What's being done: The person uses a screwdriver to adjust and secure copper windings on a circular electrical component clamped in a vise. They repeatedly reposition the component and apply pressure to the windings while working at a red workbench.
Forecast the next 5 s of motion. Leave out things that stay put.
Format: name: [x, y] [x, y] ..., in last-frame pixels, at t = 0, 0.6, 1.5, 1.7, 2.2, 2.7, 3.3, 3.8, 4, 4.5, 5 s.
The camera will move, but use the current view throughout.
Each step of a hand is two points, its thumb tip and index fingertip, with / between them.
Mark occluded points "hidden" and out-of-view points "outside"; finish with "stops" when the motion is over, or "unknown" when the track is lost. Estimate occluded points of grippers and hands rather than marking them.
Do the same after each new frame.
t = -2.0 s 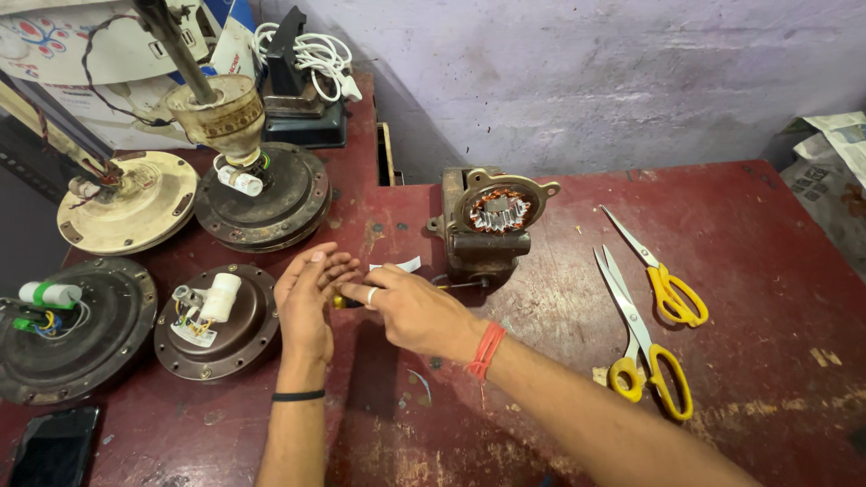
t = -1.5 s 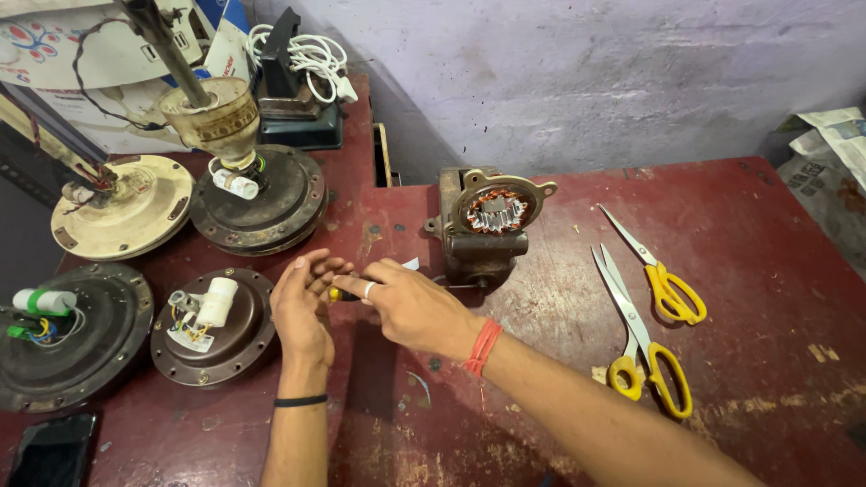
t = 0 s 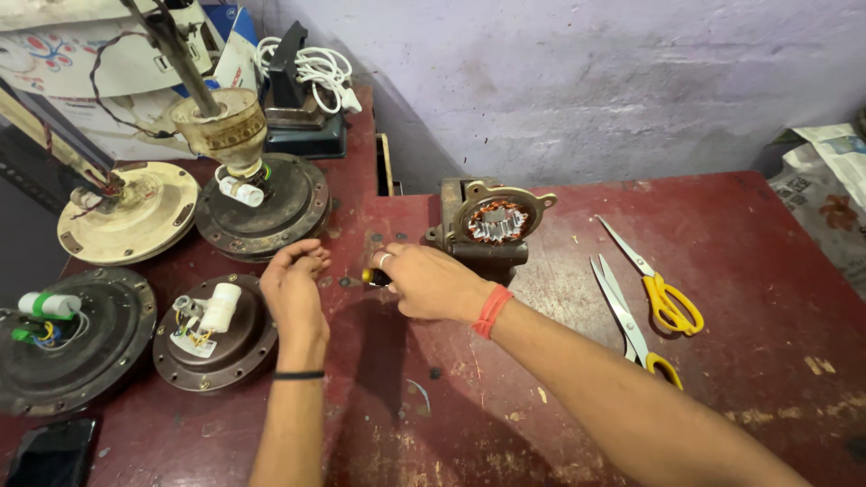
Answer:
yellow and black screwdriver: [377, 277] [459, 243] [484, 237] [494, 233] [547, 255] [554, 265] [557, 270] [558, 278] [563, 278] [682, 298] [672, 319]
circular stator with copper windings: [501, 218] [502, 213] [501, 216] [496, 216] [497, 220] [499, 220] [500, 211] [505, 202] [504, 209] [500, 227] [498, 240]
metal bench vise: [479, 257] [479, 257] [479, 257] [479, 257] [479, 257] [479, 257] [479, 257] [486, 245] [487, 251] [491, 267] [477, 286]
left hand: [314, 256]/[316, 241] [467, 237]/[477, 214] [475, 207]/[482, 195] [476, 204]/[481, 195] [476, 204]/[482, 195] [477, 205]/[484, 196] [479, 200]/[488, 195] [481, 198]/[488, 190] [478, 201]/[482, 193] [493, 273]/[474, 226] [430, 275]/[456, 233]
right hand: [398, 290]/[379, 272] [457, 264]/[459, 232] [469, 251]/[482, 224] [482, 249]/[498, 226] [554, 250]/[577, 227] [575, 254]/[596, 241] [580, 256]/[592, 257] [581, 269]/[588, 273] [579, 267]/[585, 271] [715, 294]/[709, 300] [716, 291]/[761, 304]

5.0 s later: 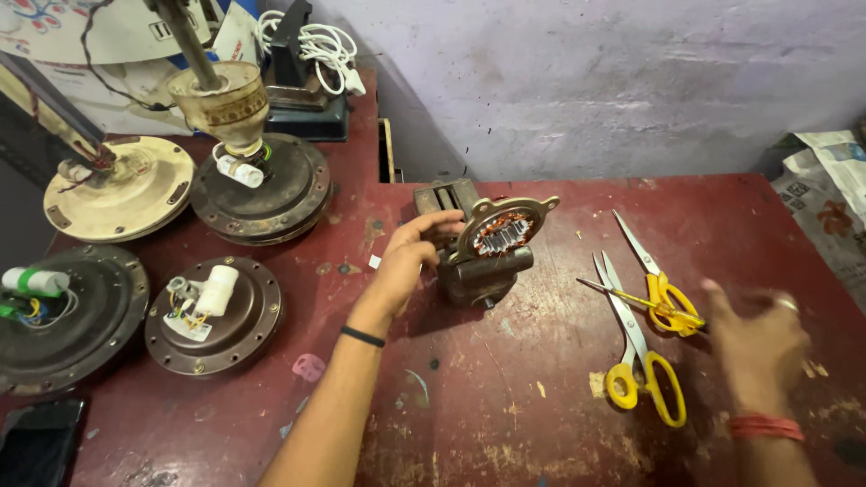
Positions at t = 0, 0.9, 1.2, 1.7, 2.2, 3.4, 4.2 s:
left hand: [431, 261]/[459, 220] [483, 209]/[481, 216] [486, 210]/[486, 221] [490, 215]/[493, 222] [491, 213]/[491, 224] [474, 205]/[482, 224] [457, 219]/[480, 223]
right hand: [711, 291]/[754, 305] [504, 257]/[510, 254] [509, 254]/[513, 239] [511, 251]/[518, 245] [521, 249]/[523, 246] [512, 245]/[517, 251] [511, 243]/[516, 242]

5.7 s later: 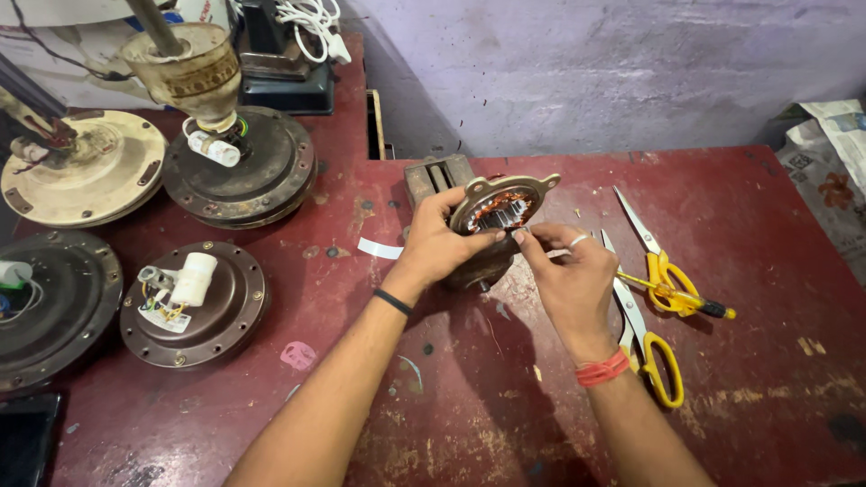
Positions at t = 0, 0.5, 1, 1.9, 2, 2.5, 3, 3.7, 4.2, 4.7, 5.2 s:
left hand: [500, 236]/[495, 193] [493, 242]/[498, 215] [495, 246]/[502, 210] [491, 249]/[498, 217] [491, 249]/[496, 219] [507, 242]/[497, 204] [538, 262]/[521, 262] [544, 251]/[544, 254] [531, 224]/[466, 197] [560, 259]/[535, 264] [545, 236]/[549, 250]
right hand: [522, 235]/[533, 229] [526, 230]/[530, 234] [525, 228]/[524, 234] [523, 231]/[525, 232] [527, 233]/[529, 233] [533, 246]/[535, 246] [540, 273]/[543, 272] [540, 218]/[553, 169] [535, 207]/[535, 157] [537, 216]/[522, 170] [527, 216]/[515, 176]

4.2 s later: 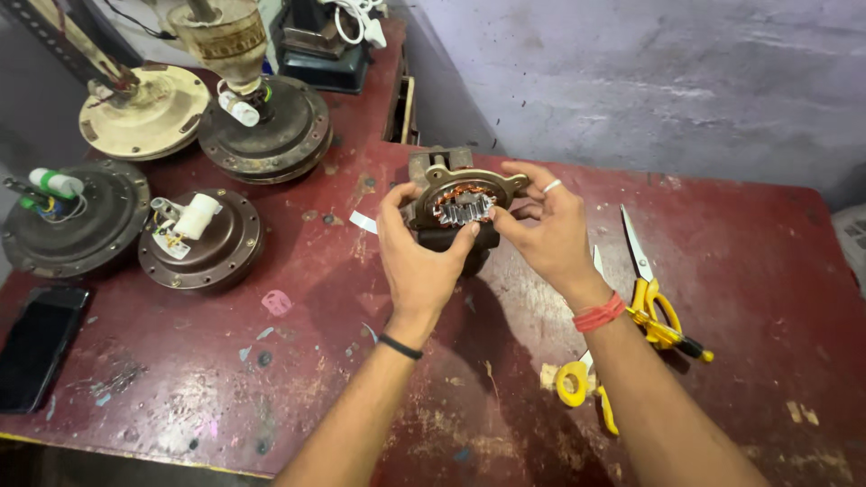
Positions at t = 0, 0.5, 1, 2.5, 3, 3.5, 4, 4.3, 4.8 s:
left hand: [473, 228]/[414, 188] [500, 269]/[479, 270] [495, 246]/[501, 261] [472, 411]/[445, 415] [503, 308]/[513, 312] [491, 414]/[471, 377] [473, 273]/[484, 234] [472, 276]/[475, 235] [470, 288]/[487, 242]
right hand: [493, 215]/[503, 167] [495, 225]/[490, 177] [486, 223]/[483, 182] [490, 222]/[485, 184] [490, 222]/[484, 184] [492, 231]/[488, 183] [499, 275]/[515, 259] [504, 292]/[509, 283] [493, 300]/[500, 289]

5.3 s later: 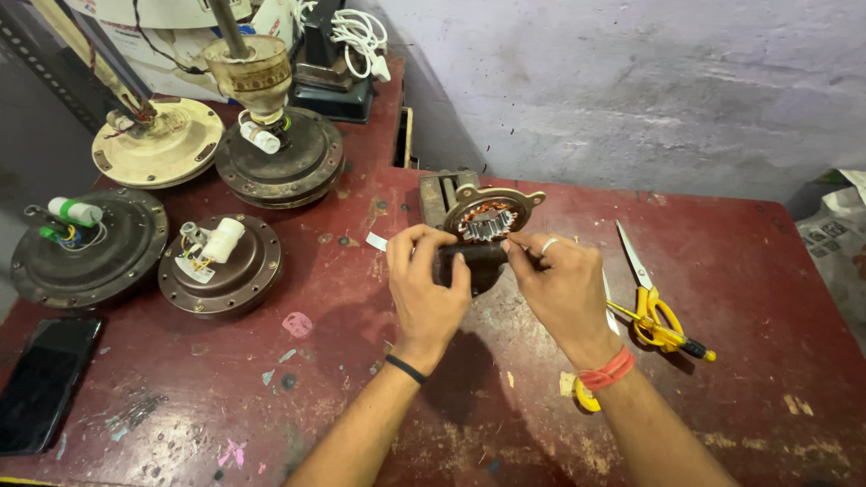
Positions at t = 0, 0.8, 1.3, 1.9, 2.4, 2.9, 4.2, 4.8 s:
left hand: [458, 258]/[449, 242] [452, 234]/[478, 234] [448, 236]/[478, 235] [444, 216]/[484, 217] [471, 262]/[482, 236] [493, 249]/[488, 218] [482, 254]/[487, 226] [493, 250]/[493, 216]
right hand: [505, 244]/[513, 236] [494, 238]/[501, 231] [502, 244]/[507, 234] [493, 244]/[497, 234] [493, 244]/[500, 230] [505, 254]/[512, 249] [500, 247]/[507, 238] [514, 396]/[497, 386]

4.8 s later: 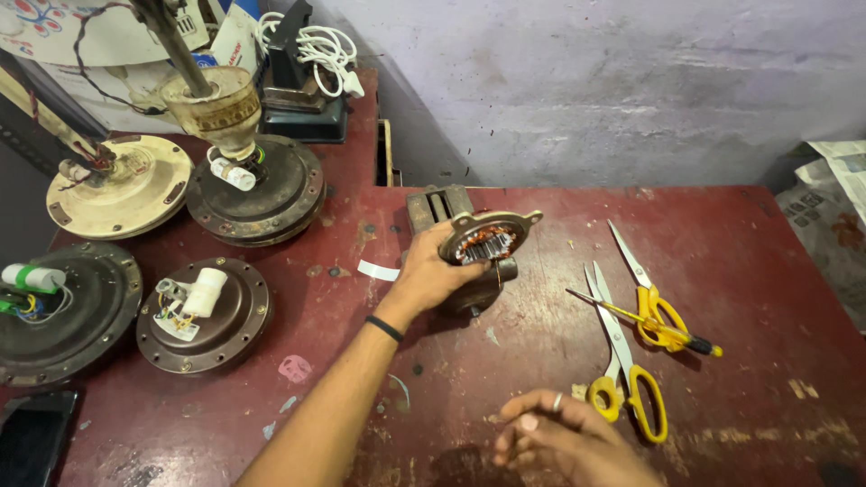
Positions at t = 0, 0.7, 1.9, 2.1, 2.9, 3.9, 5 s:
right hand: [525, 420]/[506, 410] outside/[557, 468] [497, 258]/[502, 229] [496, 263]/[499, 230] [521, 260]/[522, 260] [524, 276]/[527, 290] [511, 269]/[528, 254]

